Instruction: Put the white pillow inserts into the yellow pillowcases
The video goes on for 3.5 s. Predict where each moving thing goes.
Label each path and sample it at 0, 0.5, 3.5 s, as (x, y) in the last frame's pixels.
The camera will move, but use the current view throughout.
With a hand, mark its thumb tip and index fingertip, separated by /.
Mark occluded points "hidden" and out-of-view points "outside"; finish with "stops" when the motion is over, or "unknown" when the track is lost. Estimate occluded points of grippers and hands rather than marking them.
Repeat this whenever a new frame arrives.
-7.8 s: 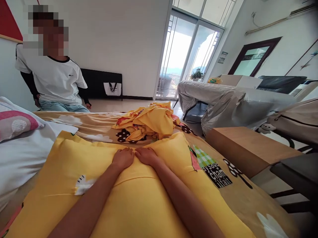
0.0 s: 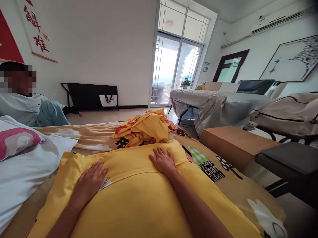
right hand: (153, 156)/(156, 150) (174, 154)/(175, 152) (181, 160)/(180, 149)

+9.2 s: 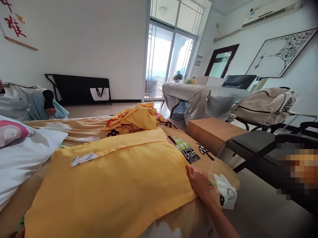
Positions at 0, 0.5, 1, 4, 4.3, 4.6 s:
pillow in yellow pillowcase: (117, 182) (117, 182) (117, 182) (105, 160) (93, 176) (79, 188)
right hand: (191, 166)/(191, 170) (200, 167)/(199, 167) (144, 143)/(146, 139) (129, 121)/(130, 113) (49, 138)/(59, 132) (59, 128)/(62, 128)

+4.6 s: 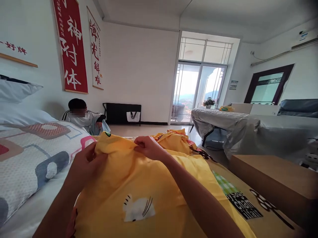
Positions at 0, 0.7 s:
right hand: (136, 150)/(137, 150) (123, 150)/(124, 152)

